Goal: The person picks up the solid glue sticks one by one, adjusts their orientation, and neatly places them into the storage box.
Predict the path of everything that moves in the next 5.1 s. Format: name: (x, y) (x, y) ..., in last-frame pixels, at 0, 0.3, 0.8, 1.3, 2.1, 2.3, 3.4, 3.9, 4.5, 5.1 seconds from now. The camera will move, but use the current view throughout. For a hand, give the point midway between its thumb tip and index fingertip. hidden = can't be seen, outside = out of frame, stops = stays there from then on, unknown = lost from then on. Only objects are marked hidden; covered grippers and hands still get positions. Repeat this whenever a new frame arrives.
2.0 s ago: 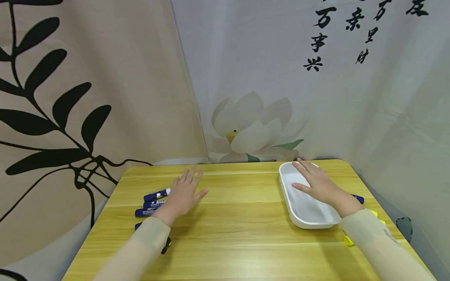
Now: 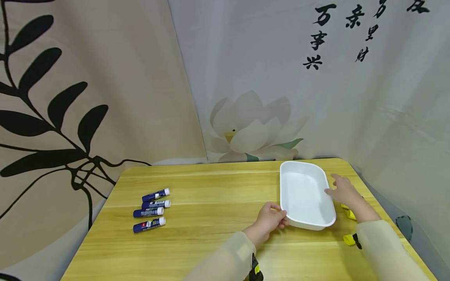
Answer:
white plastic storage box: (307, 196) (307, 195) (303, 196) (284, 190) (241, 189) stops
yellow glue stick: (359, 238) (359, 238) (359, 238) (359, 238) (359, 238) (359, 238) (359, 238) (359, 238) (360, 238) (341, 224)
left hand: (280, 211) (285, 217) (279, 213) (246, 194) (203, 179) (202, 178) (201, 182) stops
right hand: (324, 183) (306, 168) (301, 166) (303, 167) (270, 183) (268, 182) (267, 182) (277, 187) (348, 240) (329, 220)

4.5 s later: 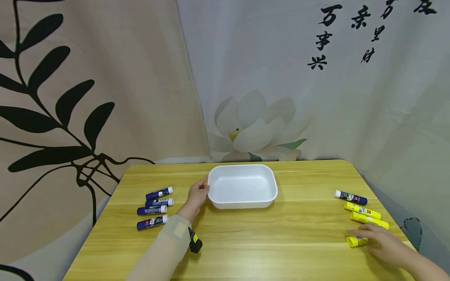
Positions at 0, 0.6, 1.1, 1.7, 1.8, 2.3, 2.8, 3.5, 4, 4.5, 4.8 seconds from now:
yellow glue stick: (364, 240) (344, 225) (315, 204) (256, 184) (247, 183) (225, 188) (217, 191) stops
right hand: (351, 241) (332, 221) (307, 192) (250, 175) (242, 174) (219, 180) (213, 185) (251, 187) (332, 208) (357, 223) (358, 223)

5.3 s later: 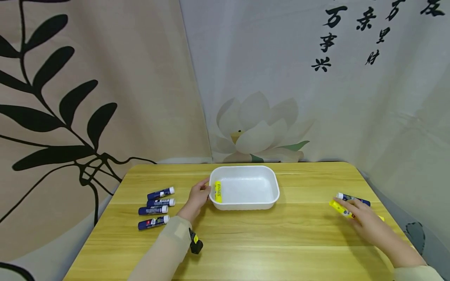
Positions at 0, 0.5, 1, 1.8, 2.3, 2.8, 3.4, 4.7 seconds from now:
yellow glue stick: (345, 212) (304, 195) (265, 185) (228, 191) (225, 192) stops
right hand: (334, 208) (298, 188) (260, 179) (223, 186) (220, 186) (229, 177) (282, 195) (351, 213)

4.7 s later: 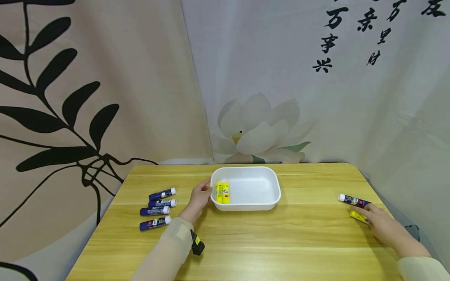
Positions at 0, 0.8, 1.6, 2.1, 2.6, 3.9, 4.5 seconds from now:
yellow glue stick: (366, 219) (334, 199) (280, 183) (249, 185) (235, 192) stops
right hand: (353, 214) (326, 191) (277, 174) (244, 178) (229, 187) (266, 186) (333, 194)

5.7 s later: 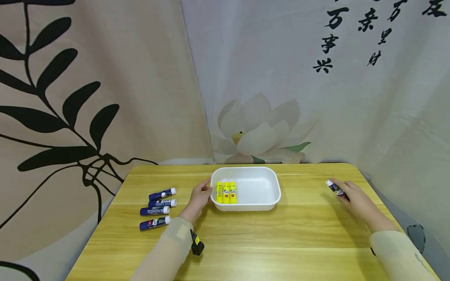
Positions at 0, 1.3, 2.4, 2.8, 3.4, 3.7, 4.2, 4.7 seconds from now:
navy glue stick with white end: (339, 192) (262, 186) (240, 193) stops
left hand: (207, 183) (207, 183) (207, 183) (207, 183) (203, 183) (197, 192) (167, 217) (159, 219)
right hand: (328, 187) (257, 178) (234, 186) (249, 174) (273, 182) stops

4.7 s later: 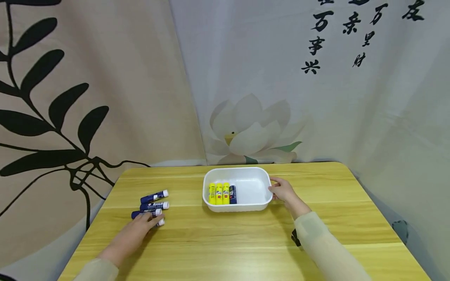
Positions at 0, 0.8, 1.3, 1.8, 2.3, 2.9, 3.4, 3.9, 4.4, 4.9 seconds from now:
navy glue stick with white end: (151, 226) (178, 203) (206, 184) (237, 187) (243, 191) stops
left hand: (151, 221) (175, 196) (202, 178) (234, 179) (241, 184) (240, 187) (208, 189) (158, 210) (150, 215) (153, 211)

